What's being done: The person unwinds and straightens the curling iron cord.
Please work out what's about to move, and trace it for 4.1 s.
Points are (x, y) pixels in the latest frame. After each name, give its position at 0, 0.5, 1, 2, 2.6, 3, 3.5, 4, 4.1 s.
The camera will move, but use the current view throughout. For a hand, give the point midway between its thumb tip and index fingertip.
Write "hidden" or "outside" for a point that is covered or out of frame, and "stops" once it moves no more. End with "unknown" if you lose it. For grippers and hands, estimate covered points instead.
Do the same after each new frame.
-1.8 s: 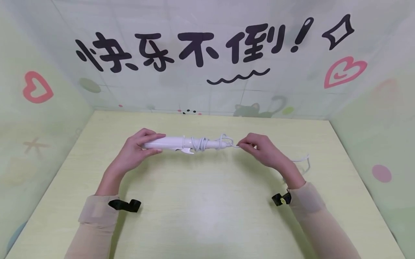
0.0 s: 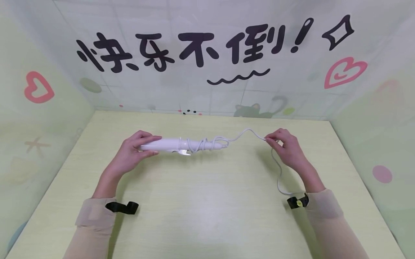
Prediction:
white power cord with plug: (267, 140) (268, 140) (267, 140) (260, 144) (253, 139) (251, 138) (251, 146) (256, 141) (259, 140)
right hand: (260, 140) (263, 140) (262, 141) (254, 136) (248, 124) (241, 133) (239, 148) (249, 142) (252, 141)

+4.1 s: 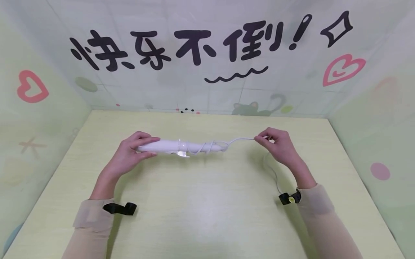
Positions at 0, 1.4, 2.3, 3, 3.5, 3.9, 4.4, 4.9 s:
white power cord with plug: (257, 139) (271, 143) (263, 141) (245, 140) (243, 149) (246, 148) (257, 144) (267, 136)
right hand: (250, 140) (265, 138) (252, 135) (233, 140) (233, 151) (240, 150) (250, 147) (261, 137)

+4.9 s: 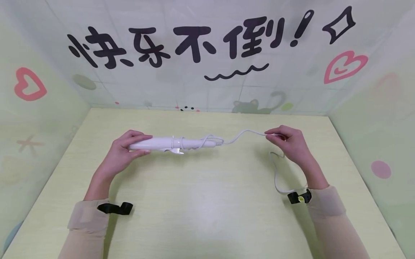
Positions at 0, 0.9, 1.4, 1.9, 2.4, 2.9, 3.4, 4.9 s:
white power cord with plug: (267, 135) (280, 128) (278, 135) (270, 144) (256, 152) (243, 151) (247, 147) (270, 134)
right hand: (261, 136) (274, 128) (271, 132) (263, 134) (240, 142) (228, 146) (233, 149) (262, 134)

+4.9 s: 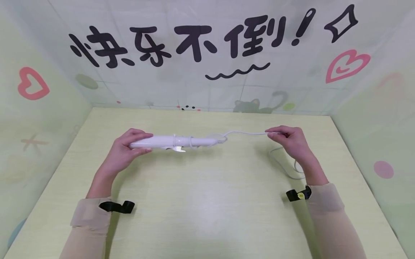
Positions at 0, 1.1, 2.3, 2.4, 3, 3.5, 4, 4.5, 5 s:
white power cord with plug: (271, 133) (275, 135) (267, 144) (266, 144) (261, 145) (283, 152) (283, 152) (270, 152) (273, 153)
right hand: (263, 134) (266, 135) (260, 141) (259, 141) (254, 139) (240, 132) (229, 128) (219, 132) (222, 145)

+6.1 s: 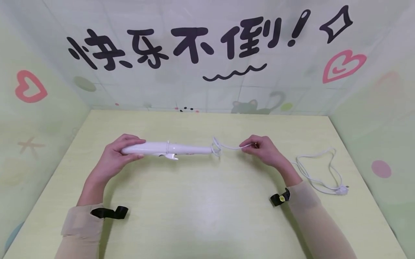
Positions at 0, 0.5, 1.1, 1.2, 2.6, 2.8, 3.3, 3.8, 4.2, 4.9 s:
white curling iron: (167, 149) (167, 148) (167, 147) (167, 146) (168, 147) (170, 149) (171, 151) (172, 149) (171, 146) (165, 139)
white power cord with plug: (292, 163) (298, 162) (300, 162) (300, 162) (300, 161) (300, 161) (300, 161) (290, 159) (277, 159) (277, 154)
right hand: (236, 148) (242, 143) (248, 138) (249, 137) (255, 135) (253, 135) (252, 133) (254, 130) (256, 131) (262, 131)

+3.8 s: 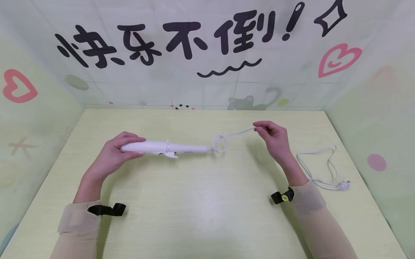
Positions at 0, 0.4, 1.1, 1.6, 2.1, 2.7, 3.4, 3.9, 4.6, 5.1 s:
white curling iron: (167, 147) (166, 144) (160, 137) (154, 137) (142, 139) (139, 141) (135, 146) (136, 144) (139, 141) (138, 140)
white power cord with plug: (285, 155) (272, 155) (273, 150) (276, 150) (284, 150) (282, 151) (274, 153) (272, 154) (272, 154) (263, 152)
left hand: (138, 147) (138, 144) (131, 139) (124, 140) (112, 142) (109, 144) (108, 146) (110, 145) (106, 138) (104, 136)
right hand: (250, 127) (251, 127) (257, 127) (263, 124) (277, 122) (273, 125) (260, 129) (254, 132) (253, 133) (250, 135)

